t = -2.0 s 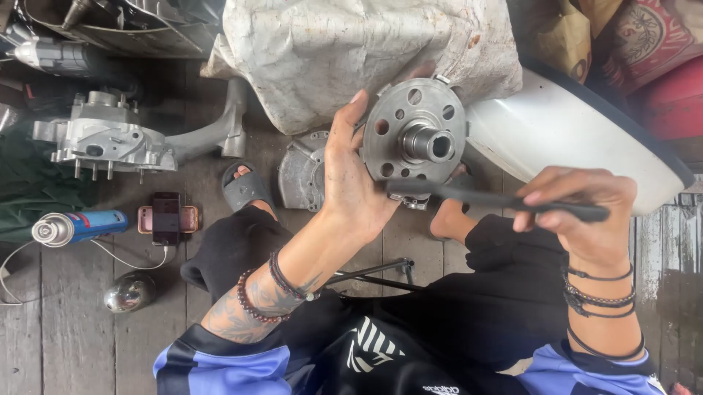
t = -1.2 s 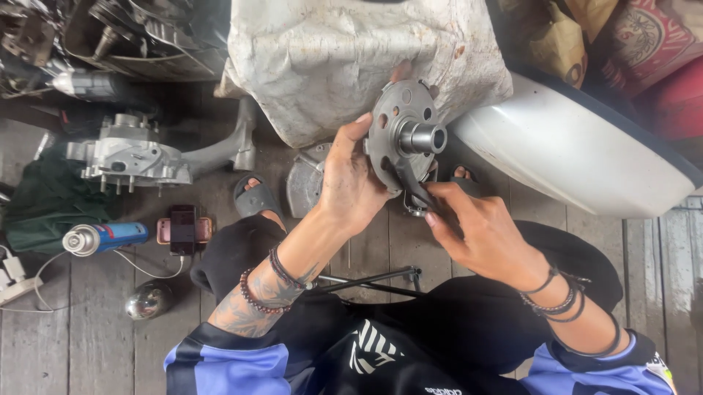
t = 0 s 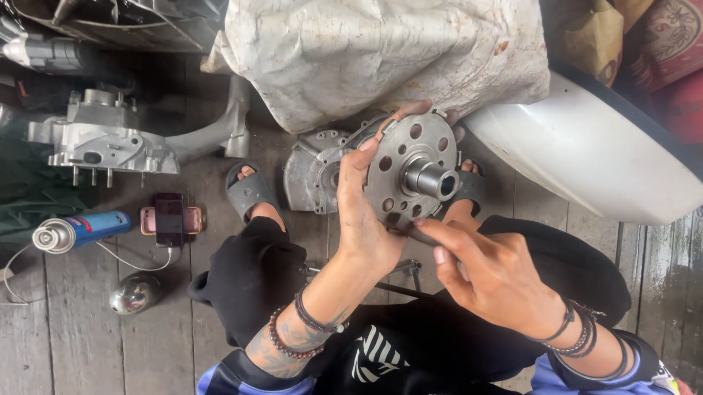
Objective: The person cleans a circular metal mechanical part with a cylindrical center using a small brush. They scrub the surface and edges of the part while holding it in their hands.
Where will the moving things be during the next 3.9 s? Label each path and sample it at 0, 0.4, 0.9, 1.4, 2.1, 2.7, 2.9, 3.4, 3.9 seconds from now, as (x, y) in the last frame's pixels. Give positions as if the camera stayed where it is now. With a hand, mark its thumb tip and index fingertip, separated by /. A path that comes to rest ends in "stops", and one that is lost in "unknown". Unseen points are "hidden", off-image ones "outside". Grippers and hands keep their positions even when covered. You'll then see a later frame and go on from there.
round metal plate with holes and cylindrical hub: (415, 171) (431, 177) (435, 178) stops
left hand: (374, 139)/(426, 108) (400, 144)/(458, 115) (403, 148)/(462, 119) stops
right hand: (443, 248)/(428, 224) (437, 248)/(419, 231) (445, 237)/(428, 216) (443, 240)/(420, 223) (442, 232)/(424, 215) (448, 230)/(425, 214) (439, 235)/(422, 217) (447, 230)/(427, 213) (447, 231)/(426, 216)

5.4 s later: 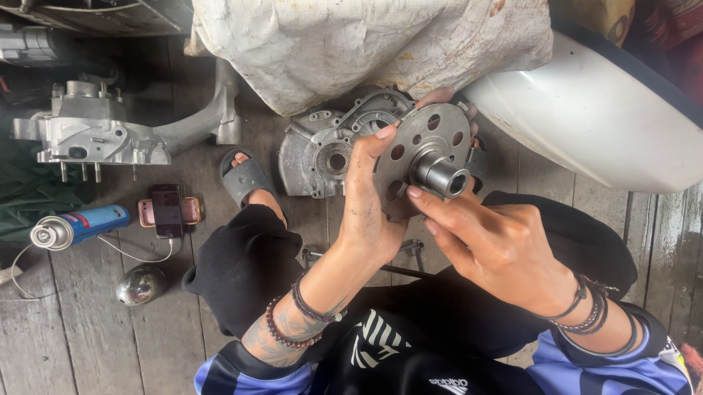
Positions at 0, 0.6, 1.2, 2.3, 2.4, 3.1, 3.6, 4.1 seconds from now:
left hand: (391, 128)/(450, 95) (393, 126)/(451, 97) (392, 126)/(453, 97) (399, 128)/(452, 97) (398, 129)/(450, 96) (405, 133)/(456, 98) (415, 135)/(460, 99) (409, 134)/(457, 99)
right hand: (440, 212)/(418, 197) (438, 216)/(416, 200) (436, 217)/(419, 200) (435, 215)/(418, 199) (437, 216)/(414, 204) (437, 214)/(425, 191) (438, 216)/(425, 195) (429, 225)/(416, 202)

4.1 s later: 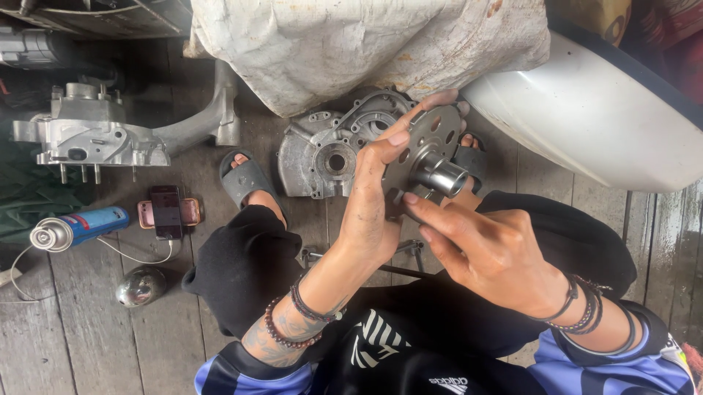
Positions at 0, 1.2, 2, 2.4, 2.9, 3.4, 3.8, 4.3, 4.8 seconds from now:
round metal plate with holes and cylindrical hub: (424, 162) (396, 145) (401, 148) (413, 156) stops
small black brush: (413, 214) (442, 199) (417, 210) (415, 212) (411, 215) (411, 216) (413, 213) stops
left hand: (408, 133)/(456, 98) (350, 119)/(403, 70) (356, 121)/(414, 76) (382, 123)/(439, 90) stops
right hand: (429, 223)/(416, 201) (447, 202)/(438, 182) (438, 216)/(420, 198) (433, 218)/(417, 200) (437, 217)/(413, 202) (435, 220)/(412, 203) (438, 218)/(416, 201) stops

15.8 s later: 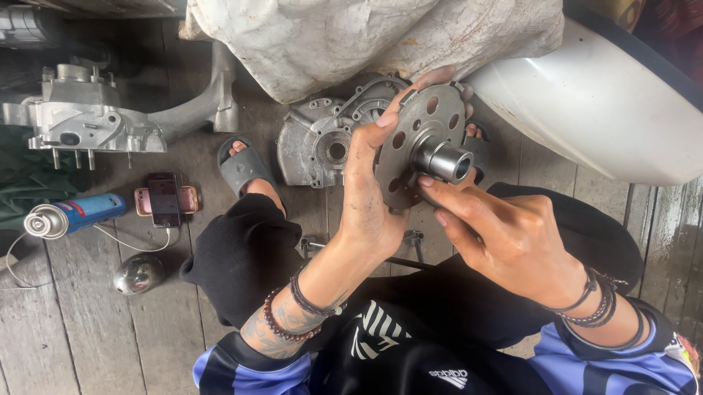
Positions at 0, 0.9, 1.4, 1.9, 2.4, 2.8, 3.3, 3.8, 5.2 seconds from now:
right hand: (449, 205)/(433, 185) (447, 205)/(433, 188) (445, 210)/(427, 196) (448, 203)/(431, 185) (444, 210)/(427, 190) (448, 204)/(429, 186) (445, 209)/(423, 195) (447, 205)/(427, 189) (449, 204)/(429, 188)

